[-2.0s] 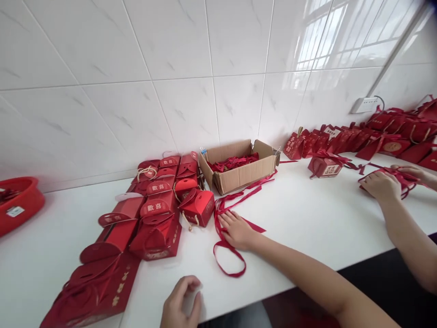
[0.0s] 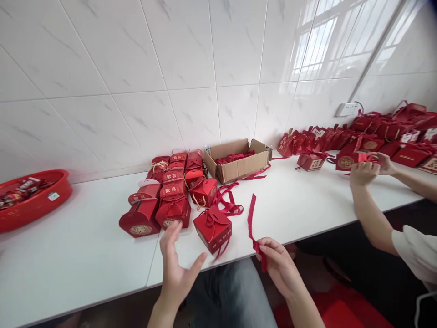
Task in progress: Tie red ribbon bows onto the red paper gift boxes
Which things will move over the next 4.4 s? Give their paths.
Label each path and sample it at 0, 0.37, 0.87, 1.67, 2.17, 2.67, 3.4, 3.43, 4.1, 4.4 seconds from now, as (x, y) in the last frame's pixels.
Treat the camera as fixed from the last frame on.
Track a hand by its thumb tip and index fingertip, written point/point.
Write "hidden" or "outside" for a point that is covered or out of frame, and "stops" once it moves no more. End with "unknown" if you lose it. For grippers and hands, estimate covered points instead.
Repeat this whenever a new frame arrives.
red satin ribbon: (254, 235) (240, 249) (244, 268) (239, 267) (242, 266) (246, 247) (237, 260) (237, 261) (241, 255) (241, 249)
left hand: (201, 249)/(182, 226) (247, 279)/(249, 273) (239, 287)/(241, 318) (207, 234)/(208, 220) (191, 219)/(192, 214) (217, 251)/(211, 226) (233, 275)/(233, 277) (232, 276)/(233, 277) (220, 241)/(208, 211) (221, 253)/(195, 229)
right hand: (261, 245)/(261, 244) (243, 261)/(244, 263) (260, 251)/(258, 241) (240, 279)/(252, 296) (253, 264)/(255, 274) (261, 247)/(260, 249) (238, 280)/(234, 269) (236, 280)/(234, 270) (242, 252)/(242, 266) (237, 230)/(243, 244)

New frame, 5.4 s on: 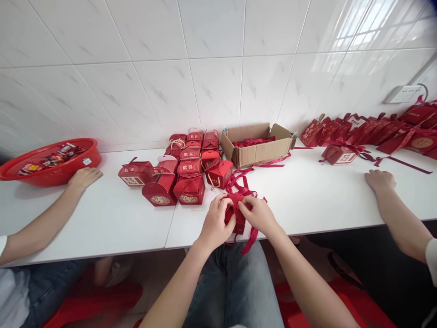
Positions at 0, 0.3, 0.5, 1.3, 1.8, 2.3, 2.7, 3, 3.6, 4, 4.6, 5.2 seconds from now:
red satin ribbon: (251, 232) (250, 234) (249, 236) (248, 226) (256, 190) (236, 203) (230, 203) (230, 203) (234, 207) (242, 209) (235, 207) (238, 196)
left hand: (232, 214)/(234, 206) (229, 210)/(233, 203) (229, 208)/(234, 200) (236, 196)/(237, 196) (229, 208)/(225, 195) (214, 204)/(209, 195) (213, 204)/(209, 197) (213, 204)/(209, 196) (219, 200)/(219, 205) (210, 186)/(208, 190) (189, 156)/(189, 168) (205, 155)/(202, 147)
right hand: (241, 202)/(244, 211) (238, 205)/(242, 204) (237, 204)/(242, 199) (243, 195)/(238, 190) (269, 168)/(267, 174) (231, 195)/(231, 200) (228, 200)/(228, 206) (227, 201)/(229, 207) (225, 203)/(224, 206) (267, 195)/(264, 197) (265, 211)/(259, 213) (264, 182)/(265, 187)

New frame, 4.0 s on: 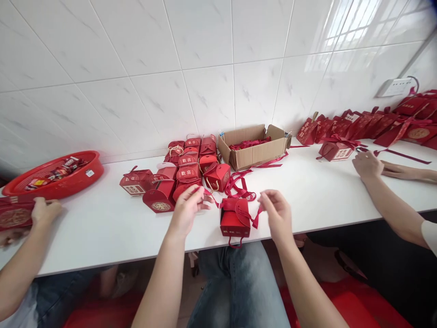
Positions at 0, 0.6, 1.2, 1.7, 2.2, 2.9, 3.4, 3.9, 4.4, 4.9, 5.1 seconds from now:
red satin ribbon: (239, 210) (231, 208) (232, 198) (238, 187) (237, 191) (231, 180) (230, 180) (229, 191) (233, 191) (233, 185) (239, 198)
left hand: (206, 189)/(205, 194) (182, 163)/(183, 174) (197, 160)/(195, 153) (210, 149)/(209, 149) (218, 154)/(215, 155) (235, 158)/(233, 155) (234, 159)/(221, 164) (226, 171)/(222, 180) (229, 185)/(232, 177) (208, 176)/(209, 173) (186, 192)/(185, 186)
right hand: (262, 195)/(260, 198) (263, 211)/(257, 214) (258, 182)/(259, 187) (241, 172)/(239, 170) (247, 160)/(247, 159) (230, 165)/(231, 169) (228, 171)/(231, 180) (234, 182)/(227, 184) (241, 181)/(231, 180) (261, 180)/(255, 178) (286, 198)/(284, 204)

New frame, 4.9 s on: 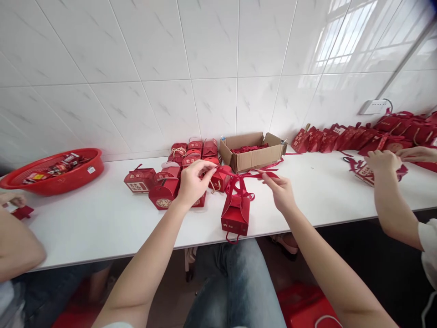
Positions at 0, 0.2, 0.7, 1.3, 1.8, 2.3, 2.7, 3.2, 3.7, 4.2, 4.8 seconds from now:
red satin ribbon: (237, 180) (241, 194) (240, 210) (240, 209) (239, 208) (239, 208) (239, 209) (240, 209) (242, 208) (244, 203) (240, 201)
left hand: (216, 172)/(216, 169) (193, 187)/(192, 182) (187, 206)/(186, 204) (196, 207)/(194, 203) (237, 211)/(238, 202) (237, 211)/(237, 201) (232, 203)/(222, 211) (231, 205)/(219, 210) (232, 206)/(228, 205) (244, 199)/(241, 198) (231, 207)/(224, 214)
right hand: (261, 177)/(256, 176) (282, 195)/(280, 201) (297, 217)/(298, 223) (295, 210)/(300, 203) (241, 216)/(236, 196) (240, 219)/(237, 196) (247, 208)/(254, 213) (250, 205)/(260, 210) (259, 209)/(257, 212) (248, 205)/(243, 199) (241, 203)/(241, 208)

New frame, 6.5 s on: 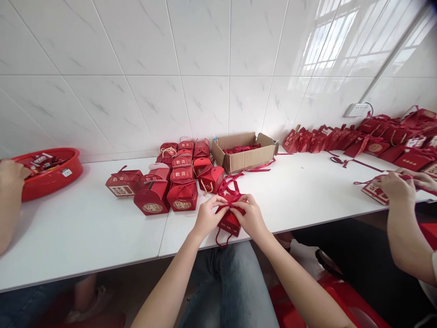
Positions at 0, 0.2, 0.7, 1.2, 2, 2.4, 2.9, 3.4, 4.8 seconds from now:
left hand: (228, 207)/(227, 203) (227, 205)/(227, 202) (230, 211)/(231, 208) (226, 210)/(230, 209) (217, 212)/(222, 212) (220, 210)/(222, 212) (219, 208)/(221, 209) (223, 208)/(224, 212) (235, 215)/(229, 222)
right hand: (233, 208)/(229, 205) (233, 206)/(231, 208) (232, 206)/(229, 213) (240, 209)/(237, 205) (241, 203)/(241, 206) (242, 204)/(237, 203) (246, 214)/(227, 215) (243, 210)/(230, 201) (243, 202)/(242, 203)

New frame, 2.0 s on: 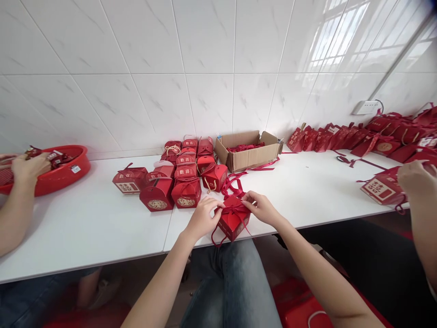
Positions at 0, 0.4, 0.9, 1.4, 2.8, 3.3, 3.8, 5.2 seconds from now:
left hand: (220, 209)/(225, 210) (223, 208)/(225, 209) (222, 206)/(224, 207) (227, 205)/(227, 210) (238, 212)/(232, 219) (226, 206)/(231, 211) (228, 215)/(222, 212) (229, 211)/(217, 216)
right hand: (244, 201)/(244, 204) (245, 202)/(240, 201) (249, 212)/(230, 213) (246, 208)/(234, 199) (246, 200)/(245, 201) (248, 200)/(245, 206) (245, 204)/(250, 209) (235, 214)/(238, 216)

